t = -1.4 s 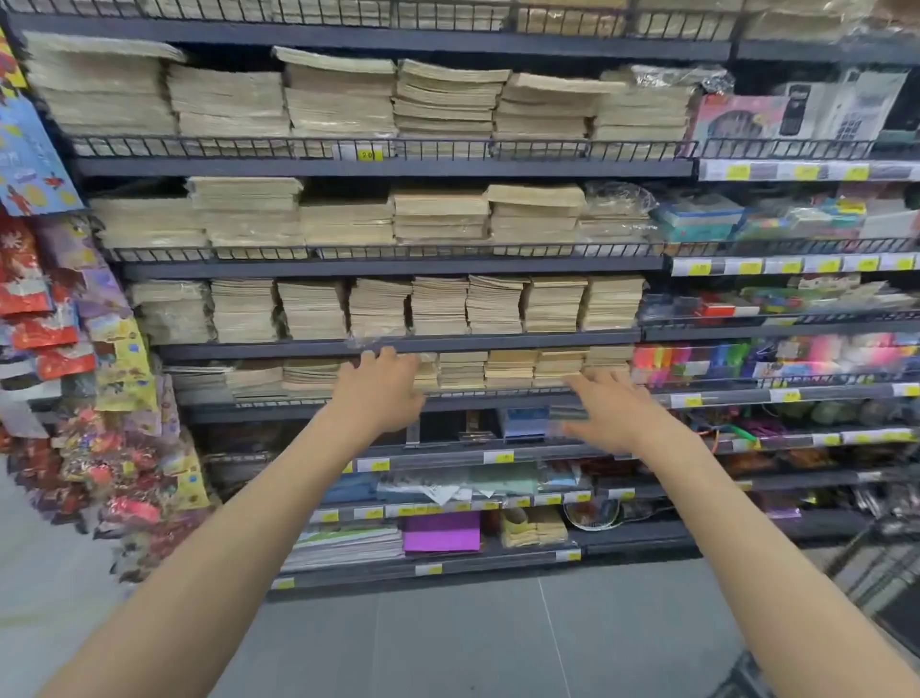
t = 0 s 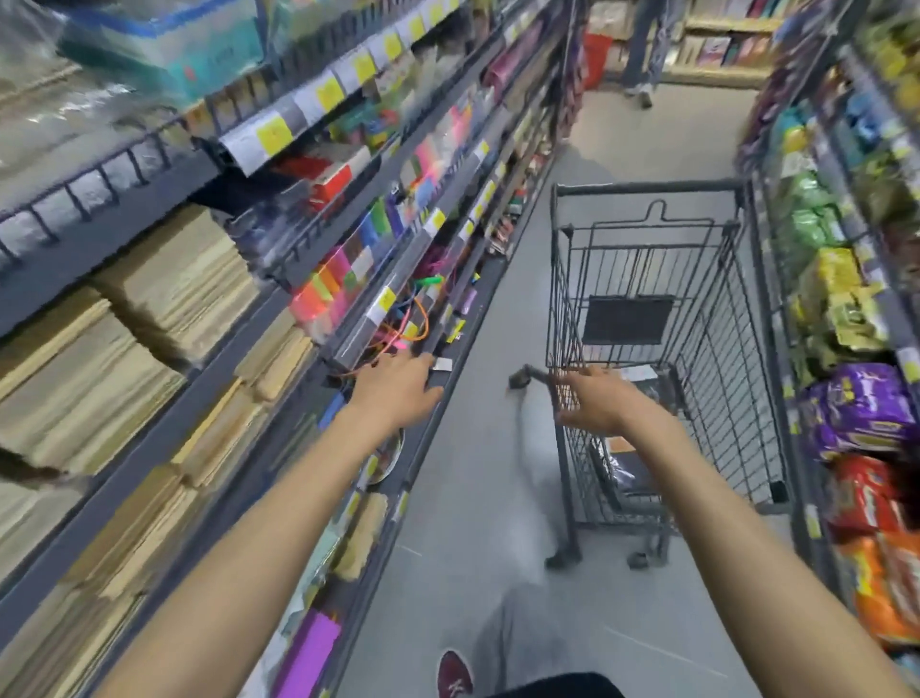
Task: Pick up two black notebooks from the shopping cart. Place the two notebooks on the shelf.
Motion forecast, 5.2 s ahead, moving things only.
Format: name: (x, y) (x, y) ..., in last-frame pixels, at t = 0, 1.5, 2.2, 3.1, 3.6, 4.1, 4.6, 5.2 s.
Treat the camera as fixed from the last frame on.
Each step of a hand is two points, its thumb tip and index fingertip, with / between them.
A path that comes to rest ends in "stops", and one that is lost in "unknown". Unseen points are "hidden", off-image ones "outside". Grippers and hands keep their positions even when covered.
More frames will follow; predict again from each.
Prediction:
black notebook with white band: (643, 383) (643, 383) (626, 388) (634, 381) (644, 356) (675, 307) (735, 289) (870, 455)
black notebook with orange band: (635, 461) (635, 461) (641, 465) (646, 459) (662, 429) (705, 394) (759, 379) (822, 634)
left hand: (440, 386)/(424, 365) (598, 345)/(590, 350) (592, 386)/(579, 373) (598, 371)/(591, 366) (613, 343)/(615, 341) (647, 285)/(639, 297) (675, 253)/(694, 261) (766, 369)/(798, 374)
right hand: (553, 419)/(555, 377) (629, 423)/(643, 443) (622, 474)/(634, 499) (626, 462)/(631, 484) (648, 438)/(658, 440) (676, 402)/(682, 406) (699, 390)/(712, 381) (679, 601)/(709, 603)

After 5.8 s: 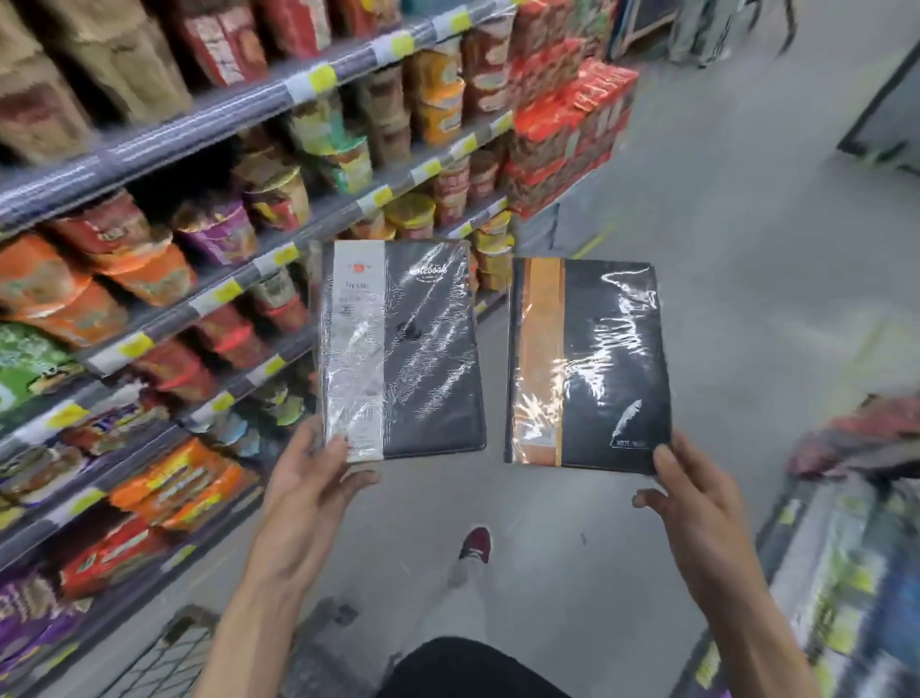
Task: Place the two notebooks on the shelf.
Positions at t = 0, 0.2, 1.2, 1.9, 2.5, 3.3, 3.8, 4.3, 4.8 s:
black notebook with white band: (401, 350) (491, 261) outside outside outside outside outside outside outside
black notebook with orange band: (589, 364) (642, 312) outside outside outside outside outside outside outside
left hand: (349, 444)/(354, 414) (441, 326)/(427, 318) (838, 244)/(856, 244) outside outside outside outside outside outside
right hand: (655, 451)/(639, 434) (695, 390)/(682, 367) outside outside (915, 605)/(919, 612) outside outside outside outside

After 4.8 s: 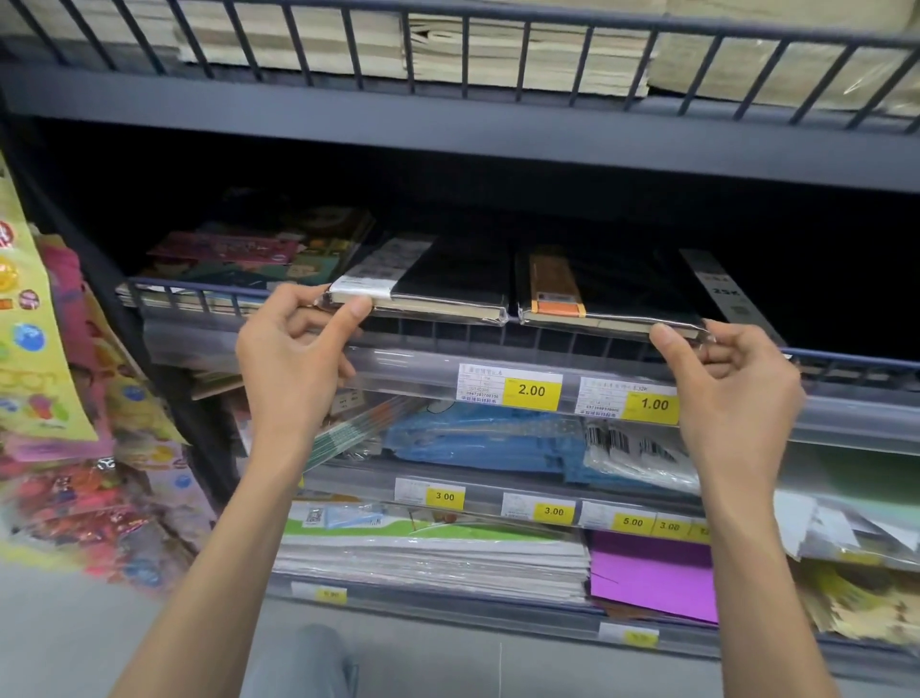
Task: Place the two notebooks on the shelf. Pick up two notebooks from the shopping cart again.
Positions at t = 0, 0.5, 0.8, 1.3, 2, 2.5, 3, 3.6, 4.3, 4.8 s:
black notebook with orange band: (604, 288) (607, 285) (607, 288) (628, 288) (628, 288) (628, 288) hidden hidden hidden hidden
left hand: (358, 291)/(334, 300) (365, 290)/(341, 298) (365, 289)/(338, 291) (343, 295)/(328, 274) (345, 259)/(326, 222) unknown
right hand: (669, 320)/(700, 319) (664, 323)/(700, 316) (668, 320)/(707, 312) (675, 353)/(723, 322) (727, 281)/(726, 234) unknown

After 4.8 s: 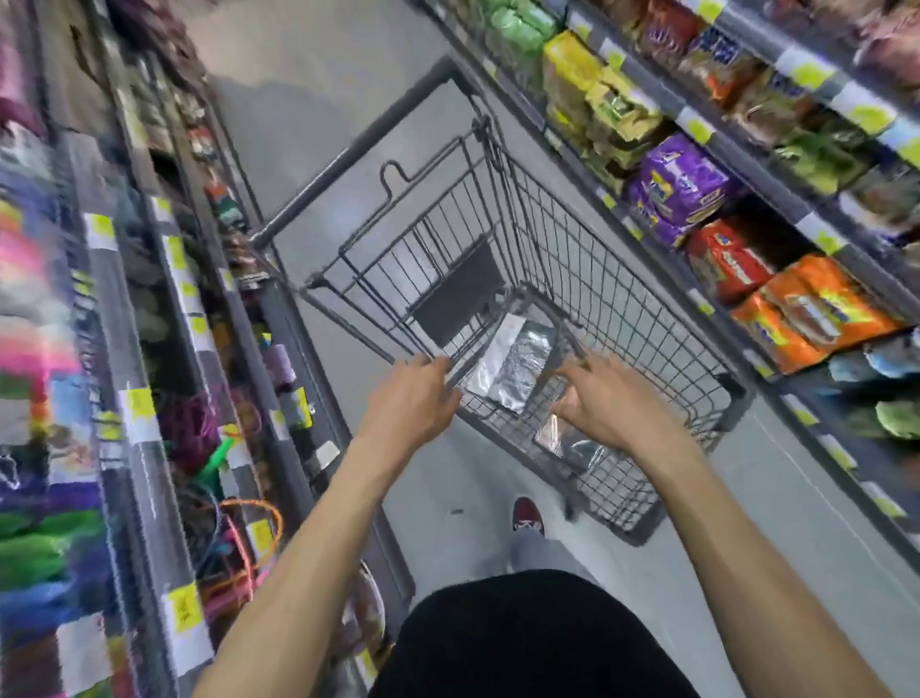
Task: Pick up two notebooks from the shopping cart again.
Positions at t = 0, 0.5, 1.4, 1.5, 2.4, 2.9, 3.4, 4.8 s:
black notebook with white band: (513, 363) (513, 363) (514, 358) (515, 357) (521, 346) (526, 327) (515, 292) (862, 397)
black notebook with orange and red-brown band: (571, 439) (571, 439) (581, 420) (580, 421) (581, 416) (587, 400) (593, 363) outside
left hand: (456, 387)/(444, 374) (484, 360)/(475, 357) (489, 387)/(468, 376) (493, 389)/(472, 386) (475, 367)/(470, 372) (490, 335)/(485, 329) (455, 305)/(461, 300) (664, 368)/(713, 344)
right hand: (551, 412)/(563, 376) (558, 413)/(577, 405) (574, 452)/(597, 467) (569, 448)/(591, 467) (575, 449)/(580, 461) (593, 434)/(591, 432) (601, 419)/(603, 410) outside

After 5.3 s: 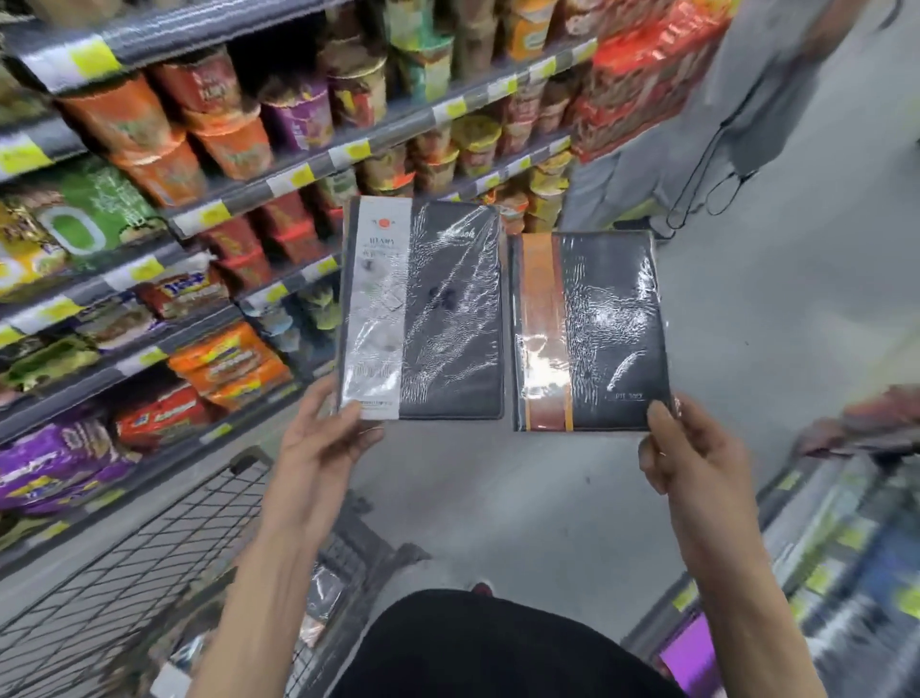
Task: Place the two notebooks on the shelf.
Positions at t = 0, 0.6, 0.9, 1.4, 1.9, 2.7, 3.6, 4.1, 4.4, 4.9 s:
black notebook with white band: (424, 309) (625, 158) (715, 137) outside outside outside outside outside outside outside
black notebook with orange and red-brown band: (589, 331) (752, 235) (828, 223) outside outside outside outside outside outside outside
left hand: (362, 417)/(357, 374) (547, 217)/(529, 217) (612, 186)/(612, 179) (789, 200)/(802, 195) outside outside outside outside outside outside
right hand: (652, 405)/(662, 432) (778, 309)/(773, 302) (829, 299)/(846, 294) outside outside outside outside outside outside outside

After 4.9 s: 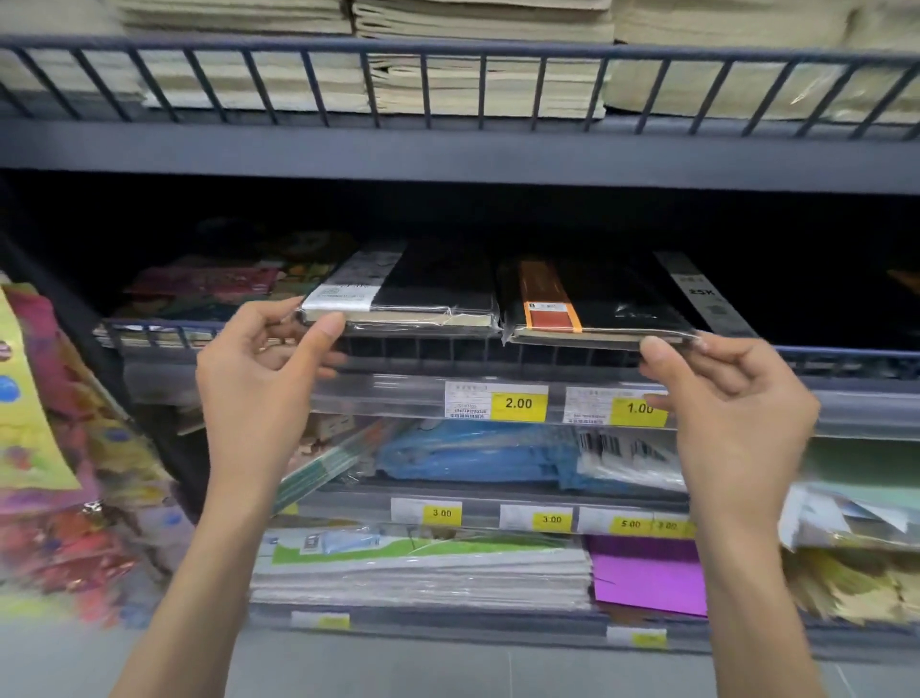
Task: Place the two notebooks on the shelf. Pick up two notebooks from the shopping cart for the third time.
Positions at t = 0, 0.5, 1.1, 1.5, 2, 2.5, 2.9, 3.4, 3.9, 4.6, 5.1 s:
black notebook with white band: (407, 285) (408, 279) (414, 279) (411, 267) (412, 221) (412, 221) hidden hidden hidden hidden hidden
black notebook with orange and red-brown band: (592, 298) (589, 289) (589, 289) (590, 279) (613, 254) (613, 254) (613, 254) hidden hidden hidden hidden
left hand: (333, 312)/(309, 304) (338, 304)/(314, 309) (342, 303)/(317, 309) (342, 303)/(313, 307) (318, 347)/(288, 302) (306, 95)/(292, 120) unknown
right hand: (656, 340)/(689, 340) (651, 319)/(675, 322) (646, 317)/(669, 322) (643, 315)/(672, 313) (666, 374)/(700, 322) (749, 35)/(720, 77) unknown

